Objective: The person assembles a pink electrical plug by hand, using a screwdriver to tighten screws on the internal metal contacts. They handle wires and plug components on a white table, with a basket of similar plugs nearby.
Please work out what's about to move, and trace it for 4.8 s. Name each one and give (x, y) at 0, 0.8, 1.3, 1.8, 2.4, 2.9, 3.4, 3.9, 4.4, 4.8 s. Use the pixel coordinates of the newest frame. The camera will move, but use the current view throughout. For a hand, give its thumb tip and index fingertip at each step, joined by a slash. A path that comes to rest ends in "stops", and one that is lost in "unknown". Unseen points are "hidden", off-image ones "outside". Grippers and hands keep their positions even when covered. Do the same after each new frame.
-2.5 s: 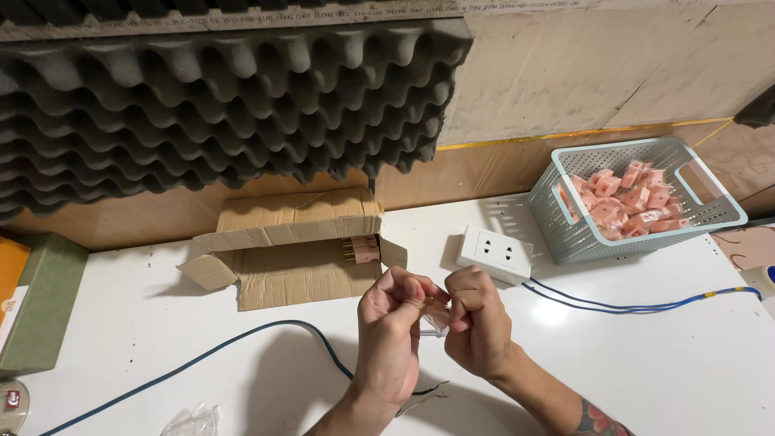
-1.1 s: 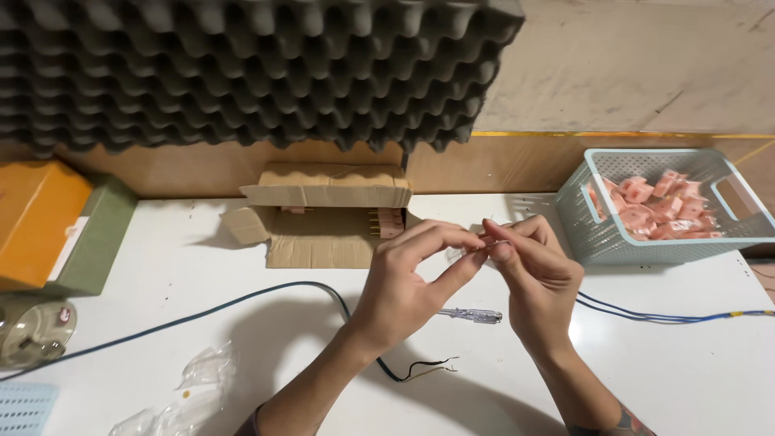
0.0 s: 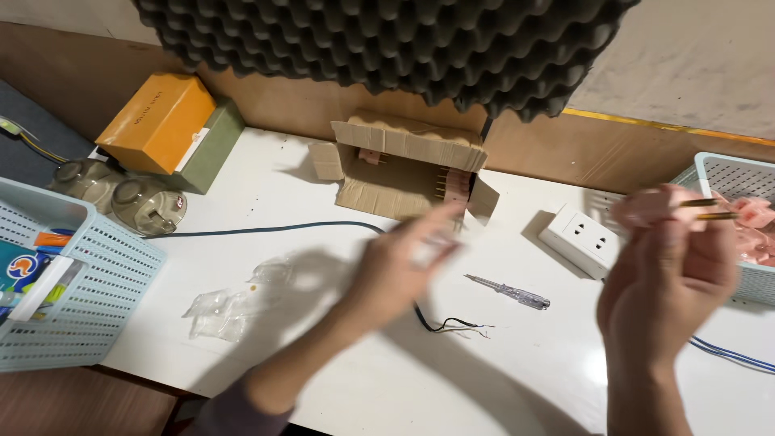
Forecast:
pink two-pin plug: (660, 208) (581, 249) (554, 233) (478, 246) (454, 233) (460, 239) (462, 242) (463, 243) (456, 244) (455, 241)
clear-handled tester screwdriver: (511, 292) (511, 292) (511, 292) (511, 292) (511, 292) (496, 283) (499, 278) (502, 276) (518, 268) (523, 266)
left hand: (459, 252)/(459, 205) (295, 301)/(297, 268) (359, 259)/(352, 227) (467, 247)/(474, 225) (444, 236)/(451, 221) (455, 251)/(455, 222) (458, 254)/(458, 224) (457, 254)/(457, 224) (449, 246)/(460, 225) (453, 248)/(453, 232)
right hand: (675, 214)/(668, 211) (587, 253)/(580, 246) (559, 240)/(562, 233) (513, 266)/(513, 243) (495, 297)/(494, 275) (506, 291)/(507, 279) (507, 286)/(512, 270) (511, 285)/(514, 275) (525, 280)/(527, 270) (527, 281)/(533, 269)

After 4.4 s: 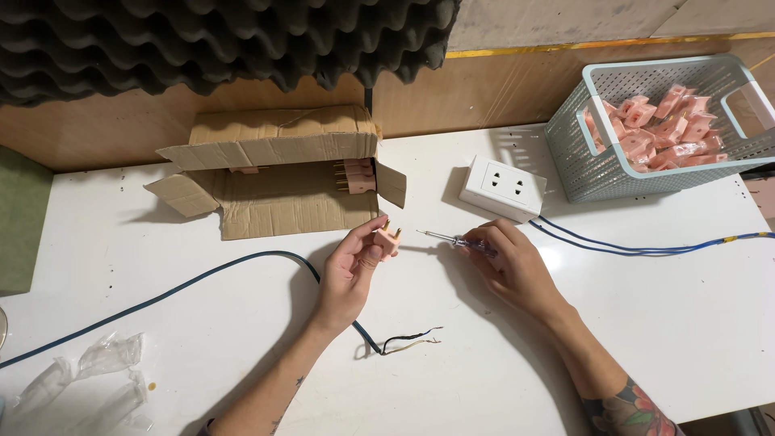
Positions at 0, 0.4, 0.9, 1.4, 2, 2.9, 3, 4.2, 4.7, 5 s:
pink two-pin plug: (386, 241) (384, 239) (390, 243) (392, 244) (396, 250) (397, 252) (399, 254) (399, 260) stops
clear-handled tester screwdriver: (458, 241) (462, 238) (469, 244) (460, 258) (466, 254) (456, 264) (456, 266) (456, 272) (457, 279) (458, 282)
left hand: (379, 247)/(385, 218) (384, 251)/(379, 228) (375, 241)/(389, 219) (379, 243)/(396, 239) (410, 266)/(389, 230) (398, 262)/(394, 242) (400, 264)/(398, 242) (402, 268)/(399, 241) (406, 272)/(403, 251) (404, 265)/(403, 251)
right hand: (468, 252)/(467, 240) (470, 254)/(473, 239) (474, 255)/(477, 241) (468, 266)/(469, 254) (474, 264)/(476, 250) (464, 272)/(465, 261) (464, 273)/(465, 263) (465, 278)/(464, 269) (474, 288)/(476, 287) (475, 290)/(478, 290)

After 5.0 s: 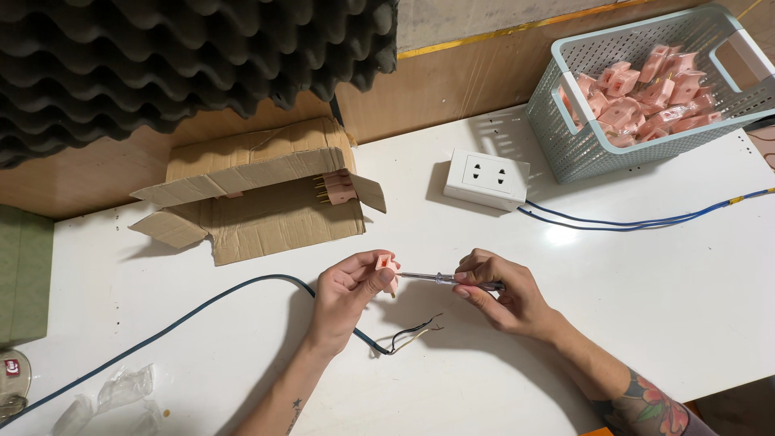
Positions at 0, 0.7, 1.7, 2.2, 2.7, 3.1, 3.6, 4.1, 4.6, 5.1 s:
clear-handled tester screwdriver: (447, 280) (438, 267) (426, 283) (425, 285) (441, 263) (446, 266) (446, 271) (448, 269) (453, 258) (452, 262)
left hand: (388, 271)/(389, 255) (387, 268)/(384, 247) (386, 285)/(386, 258) (382, 264)/(384, 254) (377, 255)/(382, 246) (382, 256)/(402, 257) (397, 273)/(399, 248) (399, 272)/(403, 254) (400, 271)/(404, 259) (399, 269)/(406, 260)
right hand: (459, 288)/(463, 288) (445, 271)/(441, 262) (436, 290)/(429, 310) (441, 292)/(424, 278) (452, 276)/(456, 259) (472, 275)/(475, 257) (471, 282)/(471, 260) (467, 296)/(471, 269) (489, 267)/(484, 242) (479, 274)/(480, 246)

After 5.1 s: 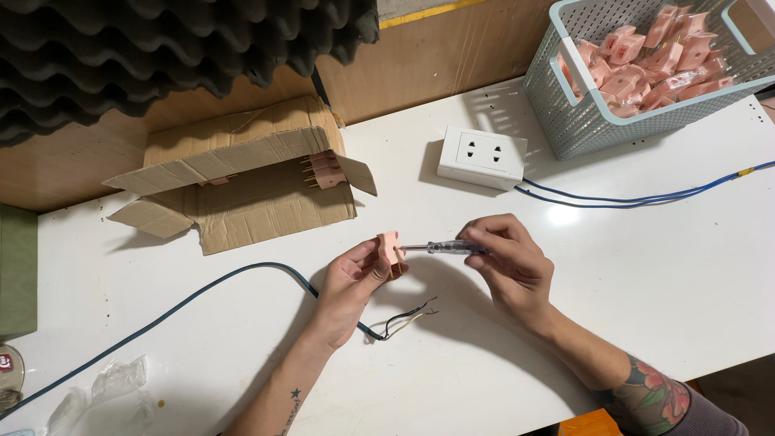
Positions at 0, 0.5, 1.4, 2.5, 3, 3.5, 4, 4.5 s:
pink two-pin plug: (390, 249) (394, 250) (411, 270) (403, 268) (387, 248) stops
clear-handled tester screwdriver: (444, 247) (448, 241) (456, 243) hidden (464, 241) (443, 251) stops
left hand: (390, 255)/(399, 246) (384, 250)/(404, 235) (411, 275)/(422, 276) (400, 261)/(410, 276) (377, 251)/(398, 230) (377, 253)/(389, 227) stops
right hand: (472, 258)/(474, 229) (476, 251)/(480, 208) (417, 285)/(414, 246) (436, 280)/(432, 227) (491, 258)/(497, 244) (469, 265)/(475, 255) (466, 256)/(477, 243) (464, 261)/(474, 247)

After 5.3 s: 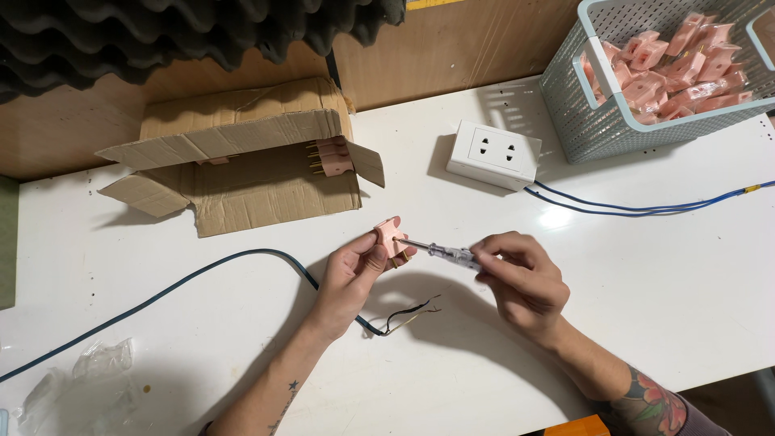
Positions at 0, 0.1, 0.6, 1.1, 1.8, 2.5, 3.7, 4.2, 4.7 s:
pink two-pin plug: (391, 239) (392, 239) (402, 245) (419, 267) (422, 270) (399, 246) stops
clear-handled tester screwdriver: (446, 253) (448, 249) (472, 235) (470, 239) (514, 232) (483, 240) (461, 249) stops
left hand: (384, 244)/(403, 235) (385, 244)/(404, 235) (397, 250)/(411, 248) (411, 267)/(422, 276) (419, 265)/(433, 279) (388, 250)/(408, 234) (393, 251)/(405, 227) (391, 249)/(407, 232) (391, 245)/(407, 233)
right hand: (482, 274)/(478, 259) (490, 264)/(484, 237) (527, 233)/(525, 218) (420, 285)/(421, 245) (424, 283)/(426, 252) (518, 261)/(518, 248) (485, 270)/(505, 246) (479, 277)/(500, 250) (491, 277)/(489, 230)

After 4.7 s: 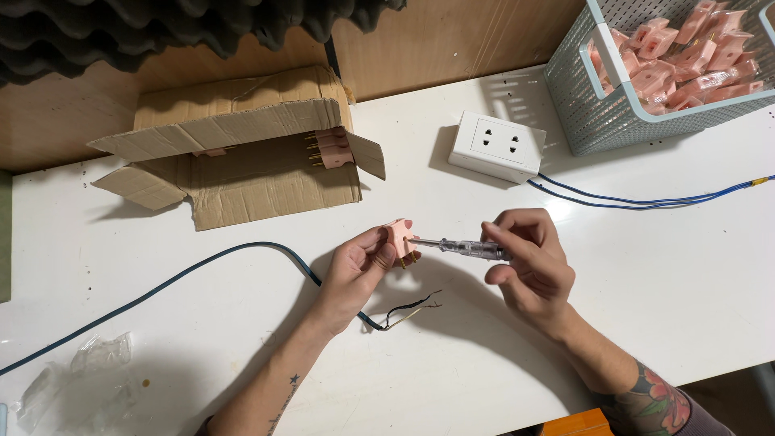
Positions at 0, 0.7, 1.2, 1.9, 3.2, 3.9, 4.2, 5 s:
pink two-pin plug: (401, 239) (406, 242) (413, 251) (425, 263) (404, 244) stops
left hand: (392, 239)/(409, 226) (399, 243)/(412, 254) (409, 246)/(428, 261) (418, 254)/(427, 282) (395, 248)/(413, 226) (393, 248)/(412, 227) (395, 248)/(413, 228) (397, 242)/(418, 254)
right hand: (494, 271)/(492, 224) (494, 243)/(500, 213) (423, 276)/(423, 231) (424, 276)/(431, 243) (486, 256)/(502, 237) (483, 254)/(501, 237) (483, 254)/(499, 237) (491, 248)/(492, 216)

